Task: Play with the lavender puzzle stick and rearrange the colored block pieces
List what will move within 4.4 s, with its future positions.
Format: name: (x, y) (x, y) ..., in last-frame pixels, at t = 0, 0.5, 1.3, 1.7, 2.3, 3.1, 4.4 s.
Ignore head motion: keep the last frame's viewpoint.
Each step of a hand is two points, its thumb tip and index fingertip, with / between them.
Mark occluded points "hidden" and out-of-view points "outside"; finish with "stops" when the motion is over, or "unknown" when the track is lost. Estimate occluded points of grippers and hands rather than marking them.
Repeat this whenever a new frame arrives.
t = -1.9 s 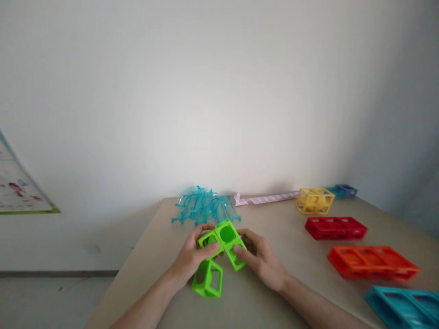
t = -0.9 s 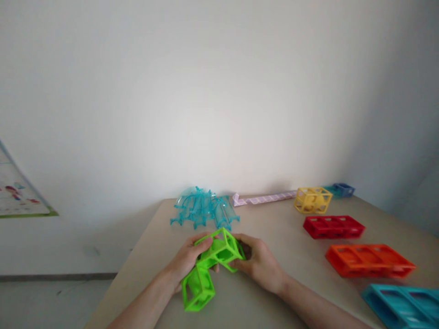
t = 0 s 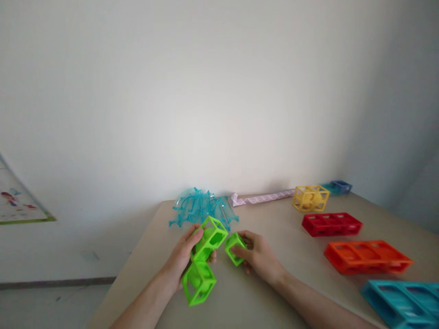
green cube-frame block assembly: (205, 258) (217, 261) (219, 274) (210, 245) (218, 245) (216, 249) (243, 230)
left hand: (205, 230)/(205, 232) (215, 242)/(216, 237) (222, 259)/(216, 230) (209, 233)/(202, 221) (215, 238)/(213, 227) (218, 247)/(209, 223) (231, 275)/(215, 222)
right hand: (231, 247)/(229, 242) (233, 249)/(232, 226) (232, 245)/(231, 243) (226, 259)/(224, 236) (230, 258)/(227, 224) (230, 257)/(231, 222) (240, 237)/(231, 220)

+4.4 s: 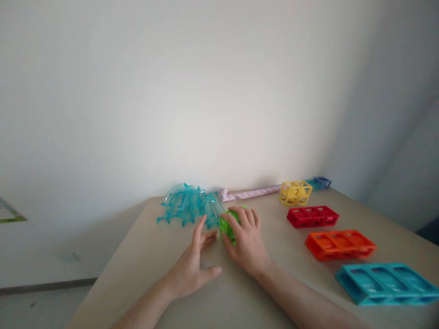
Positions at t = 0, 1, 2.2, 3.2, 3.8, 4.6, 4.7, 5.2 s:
green cube-frame block assembly: (231, 224) (266, 199) stops
curved clear teal half-tube: hidden hidden (208, 214) (188, 226) (140, 210) (151, 193) (152, 194) (197, 241)
curved clear teal half-tube: hidden hidden hidden hidden hidden (194, 210) (198, 211) (220, 217)
left hand: (219, 268)/(204, 217) (216, 261)/(213, 221) (188, 224)/(188, 220) (186, 217)/(190, 222) (151, 206)/(150, 207) (150, 197)/(152, 194) (148, 197)/(150, 194) (196, 218)/(197, 220)
right hand: (228, 231)/(220, 215) (237, 202)/(230, 190) (213, 206)/(215, 205) (193, 234)/(191, 233) (195, 229)/(188, 223) (197, 222)/(191, 220) (198, 223)/(193, 217) (206, 224)/(206, 206)

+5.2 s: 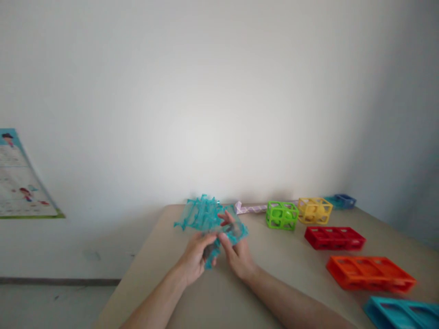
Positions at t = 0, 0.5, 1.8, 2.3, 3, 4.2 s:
curved clear teal half-tube: (213, 250) (211, 246) (214, 244) (219, 250) (216, 254) (247, 249)
curved clear teal half-tube: (235, 229) (228, 249) (227, 255) (230, 250) (227, 252) (253, 245)
left hand: (213, 228)/(213, 230) (214, 224)/(219, 230) (217, 231)/(214, 234) (217, 227)/(217, 238) (212, 226)/(215, 227) (228, 251)/(234, 251)
right hand: (222, 235)/(223, 217) (224, 239)/(220, 243) (222, 243)/(225, 250) (227, 241)/(225, 228) (227, 238)/(223, 255) (234, 254)/(227, 240)

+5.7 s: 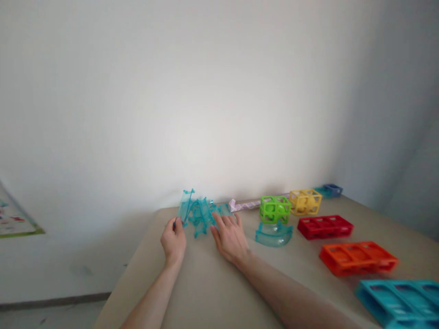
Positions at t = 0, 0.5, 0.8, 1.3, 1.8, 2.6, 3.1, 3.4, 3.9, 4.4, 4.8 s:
straight clear teal half-tube: (185, 208) (194, 209) (194, 211) (201, 218) (208, 222) (211, 222) (208, 220) (213, 227) (212, 227) (217, 225) (202, 247)
straight clear teal half-tube: hidden (224, 216) (226, 214) (235, 218) (225, 220) (219, 221) (224, 221) (220, 225) (219, 225) (223, 224) (208, 243)
left hand: (181, 218)/(183, 219) (202, 224)/(199, 224) (203, 225)/(201, 225) (213, 234)/(211, 235) (214, 240)/(214, 241) (213, 238)/(215, 242) (214, 240)/(215, 241) (218, 242)/(219, 242) (214, 244)/(214, 241) (211, 231)/(216, 234) (186, 218)/(190, 218)
right hand: (216, 226)/(215, 213) (221, 220)/(215, 211) (226, 221)/(219, 208) (237, 242)/(237, 224) (234, 242)/(228, 227) (223, 243)/(217, 229) (232, 251)/(223, 225) (231, 256)/(220, 223) (228, 255)/(218, 221) (226, 252)/(215, 229) (226, 270)/(205, 233)

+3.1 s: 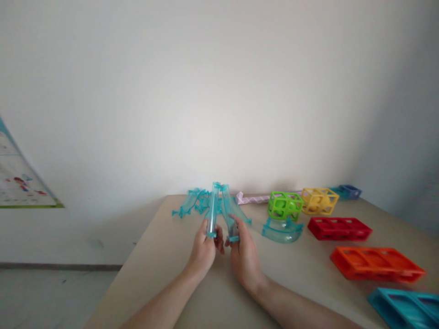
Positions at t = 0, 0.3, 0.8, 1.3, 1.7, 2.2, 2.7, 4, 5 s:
straight clear teal half-tube: (213, 210) (218, 217) (217, 217) (222, 216) (206, 236) (206, 238) (208, 237) (285, 262) (300, 254)
straight clear teal half-tube: (230, 213) (225, 216) (224, 216) (228, 216) (212, 233) (212, 235) (214, 234) (282, 252) (299, 246)
left hand: (220, 230)/(220, 231) (223, 232)/(224, 232) (219, 234)/(219, 231) (217, 221)/(221, 224) (193, 206)/(196, 206) (193, 206)/(197, 205) (196, 205)/(197, 210) (271, 280)/(270, 261) (284, 267)/(286, 248)
right hand: (236, 242)/(229, 216) (235, 247)/(226, 214) (232, 246)/(224, 212) (231, 243)/(221, 220) (230, 259)/(211, 222) stops

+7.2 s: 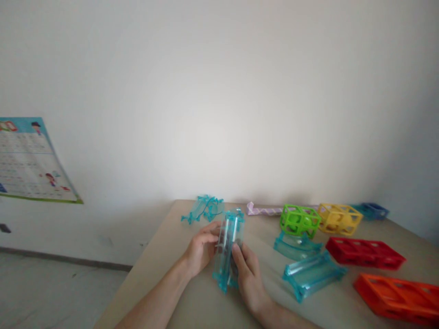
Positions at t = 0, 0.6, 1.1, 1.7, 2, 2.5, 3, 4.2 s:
straight clear teal half-tube: (229, 250) (220, 259) (223, 257) (224, 262) (225, 263) (233, 242) (252, 244) (258, 240)
curved clear teal half-tube: (238, 221) (238, 221) (238, 221) (238, 221) (238, 221) (238, 221) (238, 221) (224, 227)
left hand: (221, 236)/(229, 222) (213, 218)/(216, 214) (211, 217)/(218, 216) (220, 221)/(220, 222) (220, 223)/(219, 227) (214, 222)/(216, 214) (237, 262)/(241, 252) (218, 231)/(217, 235)
right hand: (231, 246)/(224, 253) (227, 246)/(223, 262) (230, 243)/(222, 256) (228, 245)/(225, 262) (227, 244)/(225, 262) (222, 294)/(214, 275) (221, 289)/(213, 275) (219, 279)/(213, 274)

